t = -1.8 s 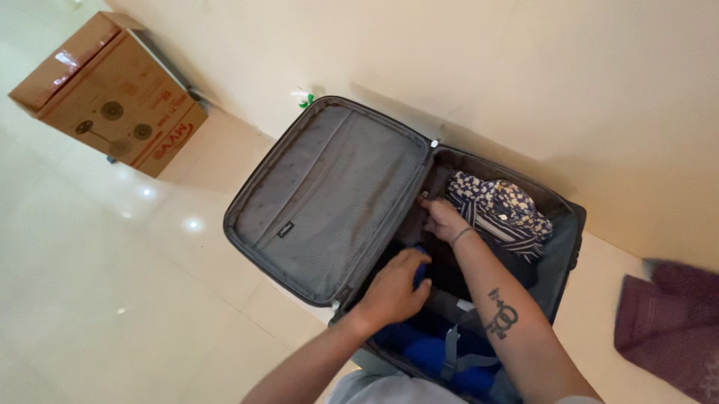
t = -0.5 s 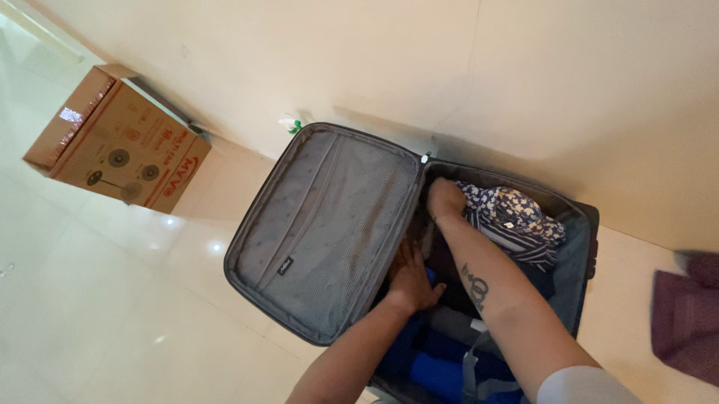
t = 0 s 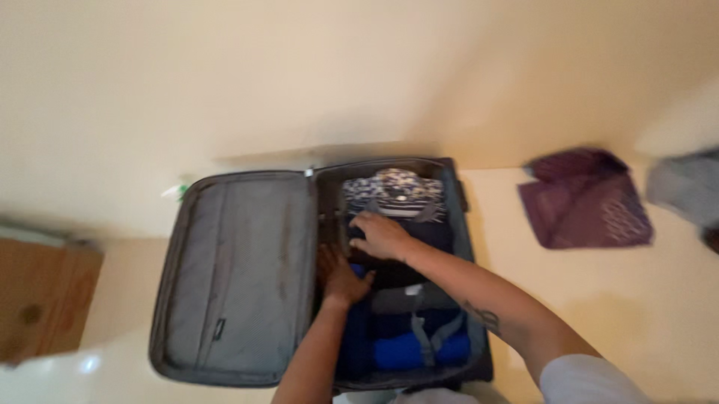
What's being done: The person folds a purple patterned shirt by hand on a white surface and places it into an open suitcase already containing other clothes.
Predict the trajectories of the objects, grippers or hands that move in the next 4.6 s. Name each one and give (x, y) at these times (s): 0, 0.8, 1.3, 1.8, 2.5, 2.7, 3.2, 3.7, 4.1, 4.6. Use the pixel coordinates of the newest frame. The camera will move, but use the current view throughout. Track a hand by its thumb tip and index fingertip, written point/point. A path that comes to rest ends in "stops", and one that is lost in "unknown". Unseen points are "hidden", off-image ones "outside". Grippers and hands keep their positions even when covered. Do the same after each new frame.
left hand: (374, 275)/(332, 243) (495, 306)/(480, 271) (592, 371)/(560, 322) (620, 378)/(583, 319) (602, 364)/(558, 314) (602, 363)/(548, 323) (694, 378)/(637, 330) (714, 370)/(660, 319) (712, 363)/(659, 315) outside/(688, 304)
right hand: (353, 244)/(354, 226) (544, 282)/(547, 270) (660, 367)/(659, 324) (687, 378)/(699, 335) (712, 358)/(714, 315) outside outside outside outside outside

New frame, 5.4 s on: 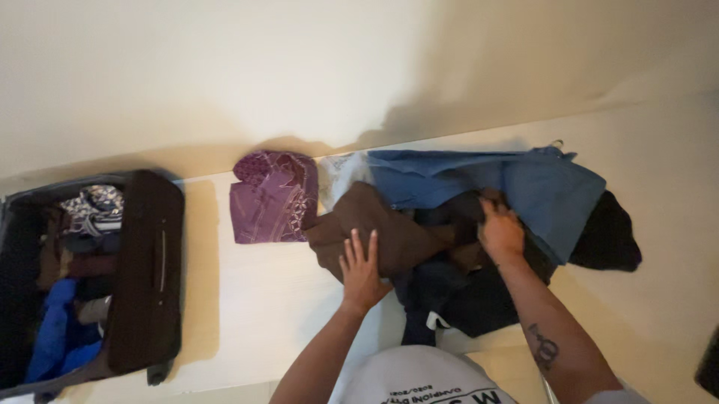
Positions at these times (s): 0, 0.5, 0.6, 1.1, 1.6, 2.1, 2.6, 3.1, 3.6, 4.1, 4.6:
dark brown top: (368, 232) (311, 161) (250, 147) (269, 175) stops
black jeans: (477, 258) (550, 152) (563, 133) (516, 162) (510, 159) (510, 159) (510, 159) (507, 170) (511, 166) (485, 170) (485, 170)
brown printed sweatshirt: (463, 256) (463, 256) (463, 256) (463, 256) (425, 237) (413, 235) (374, 222) (300, 255) (256, 281) (337, 271) (337, 271)
black hoodie with white drawstrings: (421, 318) (421, 318) (421, 318) (421, 318) (421, 318) (421, 318) (421, 318) (421, 318) (421, 318) (467, 287) (448, 290)
left hand: (392, 285)/(371, 234) (295, 186)/(277, 173) (254, 168)/(238, 162) (305, 195)/(263, 175) (375, 271)/(364, 242) (385, 268)/(383, 244) (321, 228)/(321, 209) (140, 230)/(106, 218) (108, 275)/(68, 268) (348, 284)/(335, 254) (358, 317)/(353, 283)
right hand: (480, 225)/(482, 198) (654, 111)/(674, 73) (659, 87)/(684, 49) (481, 159)/(501, 124) (404, 265)/(409, 242) (370, 264)/(371, 253) (422, 233)/(426, 218) (507, 235)/(520, 222) (536, 214)/(551, 211) (470, 276)/(529, 271) (462, 273)/(495, 259)

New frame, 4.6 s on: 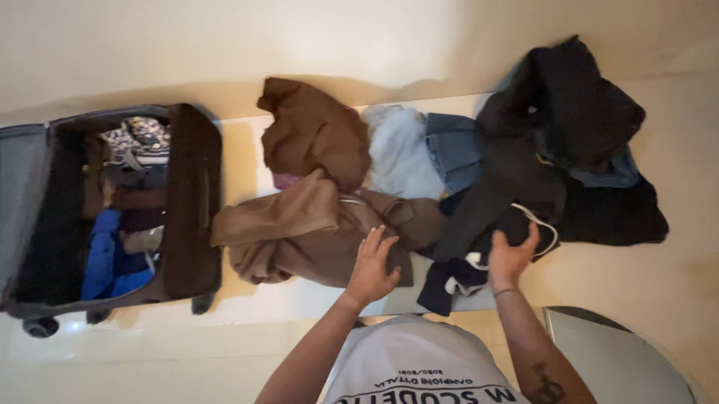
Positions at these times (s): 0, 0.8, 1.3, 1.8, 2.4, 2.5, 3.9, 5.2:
purple patterned shirt: (286, 180) (286, 180) (286, 180) (290, 170) (294, 156) (304, 157) (419, 170) (341, 180)
dark brown top: (315, 131) (315, 131) (315, 131) (299, 129) (354, 132) (362, 131) (483, 152) (449, 141)
brown printed sweatshirt: (315, 236) (315, 236) (315, 236) (315, 236) (315, 236) (315, 236) (315, 236) (364, 204)
black hoodie with white drawstrings: (500, 247) (162, 262) (192, 244) (251, 237) (261, 235) (261, 235) (261, 235) (236, 235)
left hand: (397, 271)/(395, 237) (307, 256)/(287, 216) (194, 232)/(165, 214) (256, 262)/(226, 225) (246, 262)/(222, 225) (248, 259)/(222, 224) (252, 257)/(216, 221) (174, 258)/(187, 245)
right hand: (499, 233)/(533, 222) (267, 319)/(253, 298) (233, 242)/(218, 217) (258, 166)/(240, 143) (310, 169)/(302, 140) (318, 168)/(311, 138) (439, 179)/(441, 144) (327, 197)/(354, 156)

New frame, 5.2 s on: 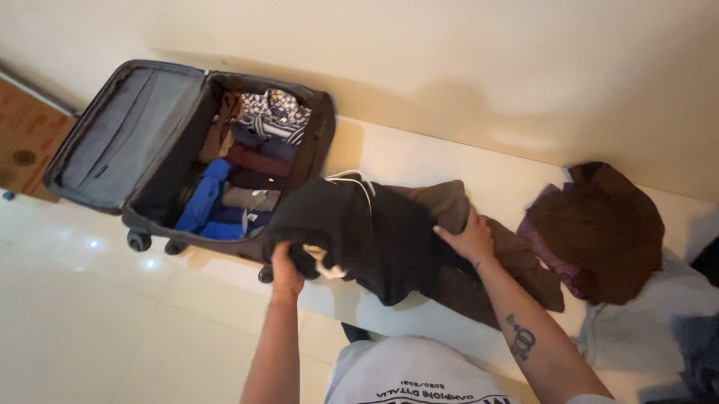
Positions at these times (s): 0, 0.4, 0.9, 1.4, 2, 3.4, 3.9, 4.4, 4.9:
purple patterned shirt: (546, 249) (546, 249) (546, 249) (546, 249) (546, 249) (524, 233) (560, 196) (571, 194) (524, 200)
brown printed sweatshirt: (477, 252) (458, 265) (423, 241) (480, 222) outside (701, 289) stops
black hoodie with white drawstrings: (354, 238) (359, 247) (359, 244) (381, 245) (386, 240) (454, 280) (486, 296) (515, 300) (516, 313)
left hand: (287, 237)/(297, 228) (377, 277)/(324, 235) (413, 277)/(364, 228) (376, 275)/(363, 228) (375, 272)/(369, 224) (419, 305)/(444, 267) (443, 315)/(487, 290) (481, 266)/(513, 248) (462, 203)/(467, 187)
right hand: (436, 231)/(472, 203) (440, 233)/(446, 239) (433, 251)/(424, 251) (526, 247)/(502, 214) outside (521, 259)/(529, 242) (570, 209)/(580, 203) (631, 195)/(636, 185) (608, 163)/(602, 156)

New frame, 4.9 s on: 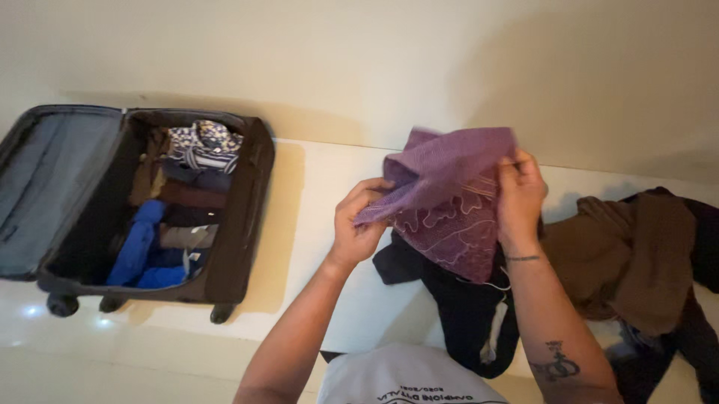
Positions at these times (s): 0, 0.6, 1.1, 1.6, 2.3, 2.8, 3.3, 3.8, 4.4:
purple patterned shirt: (447, 200) (393, 222) (421, 204) (387, 157) (375, 145) (469, 139) (408, 206) (368, 236) (372, 235)
left hand: (387, 211)/(388, 196) (387, 255)/(396, 216) (314, 191)/(326, 163) (267, 109)/(283, 76) (171, 134)/(184, 111) (328, 230)/(350, 221) (260, 256)/(263, 244) (256, 310)/(246, 295) (306, 298)/(288, 277)
right hand: (512, 155)/(507, 149) (398, 217)/(398, 201) (448, 174)/(456, 168) (469, 172)/(470, 88) (582, 17)/(576, 4) (568, 4)/outside (381, 12)/outside (329, 218)/(336, 190) (504, 246)/(513, 235)

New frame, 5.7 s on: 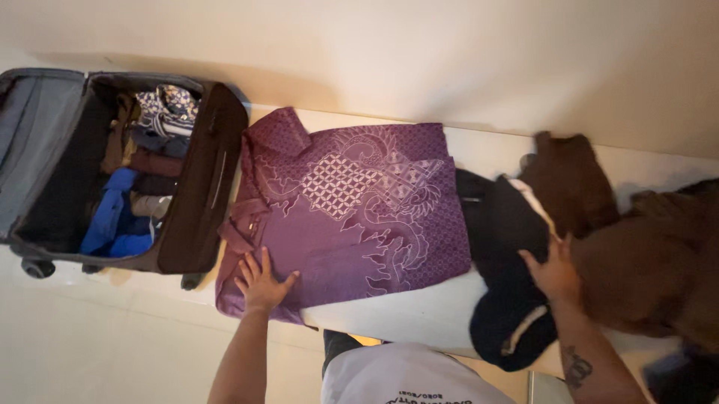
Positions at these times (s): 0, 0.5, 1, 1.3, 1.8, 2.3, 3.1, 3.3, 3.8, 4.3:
purple patterned shirt: (354, 213) (354, 213) (364, 234) (359, 235) (359, 235) (359, 235) (359, 235) (359, 235) (344, 229) (325, 263)
left hand: (298, 275)/(260, 247) (296, 271)/(269, 250) (247, 252)/(221, 233) (255, 244)/(235, 220) (269, 238)/(254, 215) (266, 235)/(253, 210) (223, 315)/(198, 290) (217, 314)/(209, 306) (182, 310)/(185, 303) (76, 367)/(86, 352)
right hand: (520, 253)/(552, 231) (429, 243)/(432, 218) (410, 270)/(421, 244) (406, 276)/(421, 250) (402, 262)/(419, 238) (412, 290)/(437, 271) (396, 357)/(408, 327) (395, 353)/(404, 329) (402, 355)/(404, 349) outside

